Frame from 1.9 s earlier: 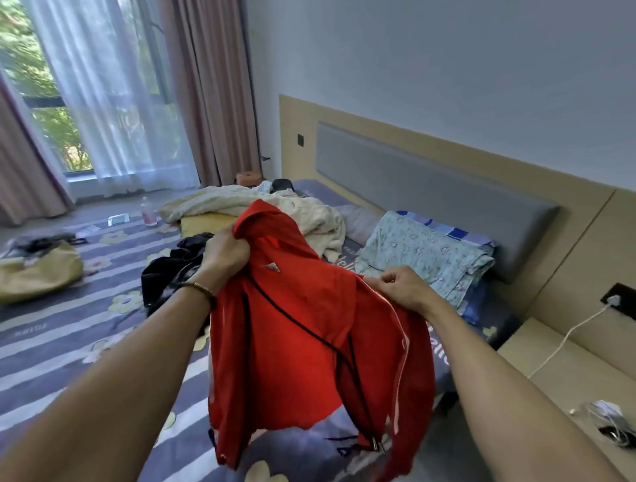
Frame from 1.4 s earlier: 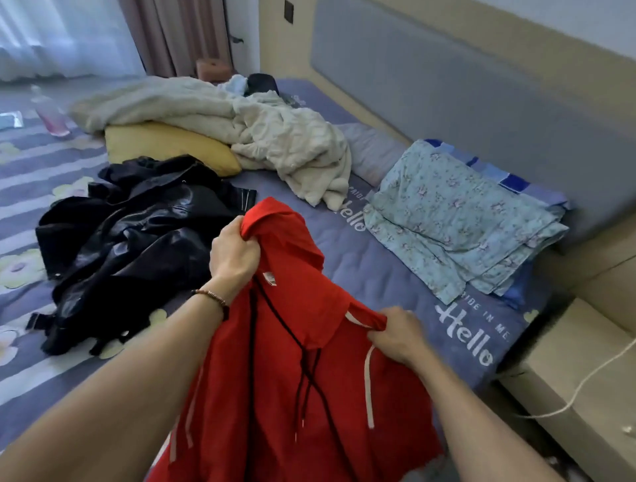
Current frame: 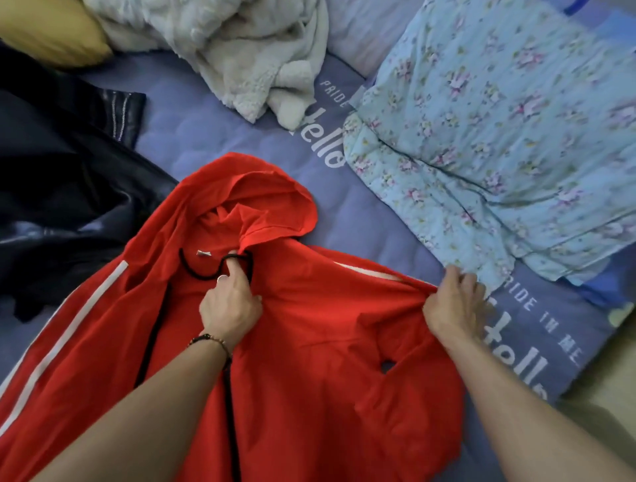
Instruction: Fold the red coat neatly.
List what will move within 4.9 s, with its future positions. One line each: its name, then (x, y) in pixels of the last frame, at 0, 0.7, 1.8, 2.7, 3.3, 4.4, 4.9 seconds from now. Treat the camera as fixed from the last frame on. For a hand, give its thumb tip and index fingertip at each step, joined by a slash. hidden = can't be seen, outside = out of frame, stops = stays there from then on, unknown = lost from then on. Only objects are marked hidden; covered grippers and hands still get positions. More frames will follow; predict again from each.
red hooded coat: (258, 358) (207, 425) outside outside outside (93, 431) (105, 418)
left hand: (261, 294)/(227, 254) (268, 477)/(239, 432) outside outside outside outside outside
right hand: (442, 300)/(451, 273) (391, 481)/(413, 466) outside outside outside (10, 345)/(11, 309) (57, 309)/(65, 279)

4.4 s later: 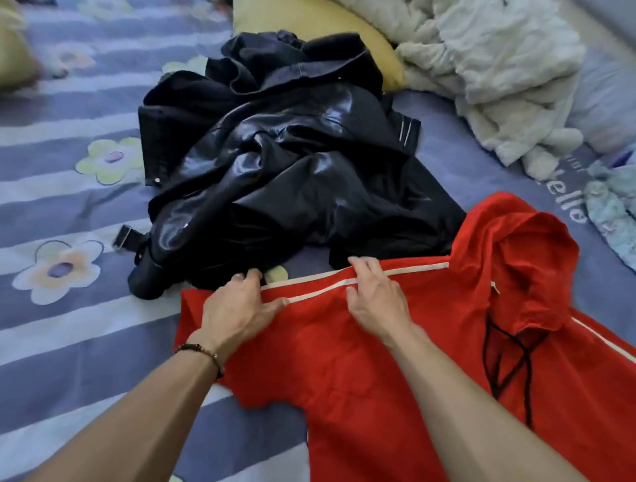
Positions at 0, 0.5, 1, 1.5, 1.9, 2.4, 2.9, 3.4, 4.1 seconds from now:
red hooded coat: (437, 383) (454, 375) (469, 387) (478, 437) outside outside (483, 462) (504, 419) (509, 339)
left hand: (287, 294)/(259, 278) (329, 285)/(319, 260) (453, 365)/(437, 308) (393, 437)/(361, 375) outside outside outside/(390, 477) (519, 390)/(480, 346) (482, 229)/(484, 227)
right hand: (350, 285)/(348, 257) (405, 269)/(416, 248) (483, 311)/(491, 317) (473, 394)/(488, 369) outside outside (485, 478)/(488, 479) (538, 323)/(550, 332) (533, 227)/(531, 230)

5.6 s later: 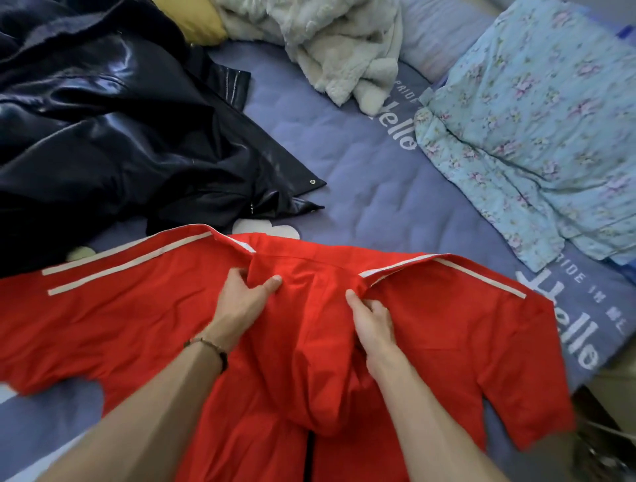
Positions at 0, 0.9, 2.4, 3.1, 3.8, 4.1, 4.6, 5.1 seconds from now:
red hooded coat: (308, 368) (331, 377) (288, 399) (267, 377) (228, 351) (228, 353) (283, 406) (280, 416)
left hand: (279, 279)/(252, 272) (413, 374)/(416, 338) (274, 372)/(262, 346) (351, 415)/(316, 328) outside (29, 326)/(29, 330) (187, 384)/(207, 339) (212, 430)/(222, 346)
right hand: (345, 293)/(352, 300) (471, 337)/(479, 329) (378, 356)/(380, 325) (358, 360)/(358, 318) (143, 353)/(162, 297) (156, 338)/(165, 299) (285, 338)/(304, 347) (313, 371)/(319, 356)

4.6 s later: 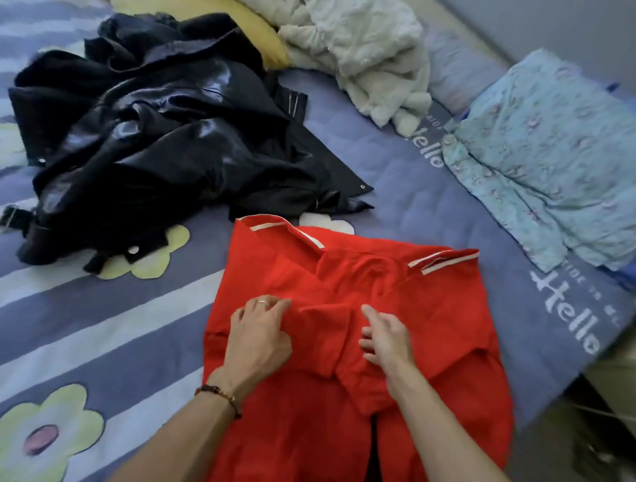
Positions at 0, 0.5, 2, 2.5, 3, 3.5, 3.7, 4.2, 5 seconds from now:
red hooded coat: (358, 358) (352, 369) (324, 379) (386, 392) (380, 368) (370, 372) (383, 368) (399, 383) (416, 382)
left hand: (283, 334)/(290, 303) (298, 377)/(302, 310) (222, 447)/(206, 460) outside (337, 390)/(294, 383) (337, 376)/(289, 371) (320, 452)/(271, 467) (473, 392)/(439, 367) outside/(494, 467)
right hand: (359, 303)/(366, 316) (377, 334)/(379, 324) (251, 288)/(222, 292) (340, 284)/(335, 288) (347, 301)/(334, 295) (307, 272)/(300, 238) (318, 376)/(295, 333) (452, 332)/(432, 327) (475, 291)/(471, 298)

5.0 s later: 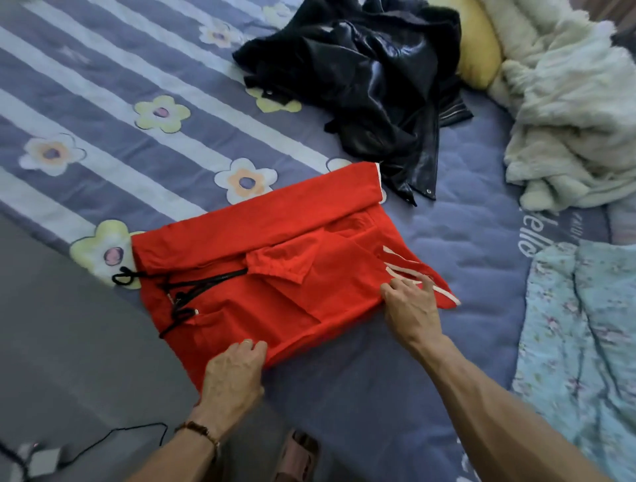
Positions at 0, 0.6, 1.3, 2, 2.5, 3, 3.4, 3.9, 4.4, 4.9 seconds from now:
red hooded coat: (283, 273) (278, 260) (284, 249) (273, 260) (269, 261) (281, 247) (299, 241) (302, 239) (303, 239) (299, 234)
left hand: (241, 419)/(254, 378) (275, 294)/(278, 269) (312, 244)/(311, 220) (234, 259)/(259, 246) (136, 287)/(189, 265) (183, 258)/(205, 260) (256, 225)/(279, 216) (262, 191)/(255, 207) (262, 195)/(236, 209) (255, 229)/(279, 234)
right hand: (397, 302)/(389, 305) (349, 246)/(346, 237) (366, 241)/(388, 233) (254, 295)/(286, 301) (138, 354)/(215, 321) (182, 331)/(207, 312) (278, 294)/(302, 294) (291, 302)/(283, 329) (306, 308)/(299, 328) (229, 255)/(275, 256)

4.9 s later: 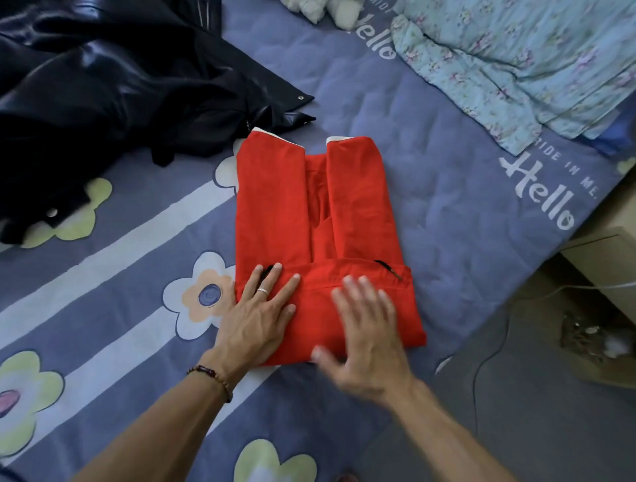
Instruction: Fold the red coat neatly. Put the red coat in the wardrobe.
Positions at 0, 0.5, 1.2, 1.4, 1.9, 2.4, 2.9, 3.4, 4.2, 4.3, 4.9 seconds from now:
red hooded coat: (320, 253) (333, 298) (363, 329) (349, 303) (316, 270) (320, 267) (324, 269) (318, 270) (359, 285) (430, 282) outside
left hand: (294, 304)/(299, 278) (290, 315)/(309, 290) (348, 325)/(365, 300) (321, 295)/(351, 320) (258, 276)/(245, 269) (227, 251)/(238, 274) (218, 266)/(224, 281) (285, 245)/(260, 220) (315, 275)/(290, 238) (387, 280)/(352, 222) outside
right hand: (322, 346)/(339, 291) (395, 368)/(366, 351) (435, 367)/(416, 353) (408, 284)/(387, 280) (335, 206)/(360, 172) (364, 210)/(380, 230) (381, 209)/(381, 220) (329, 251)/(339, 215) (420, 280)/(416, 246) (500, 285)/(497, 245) unknown

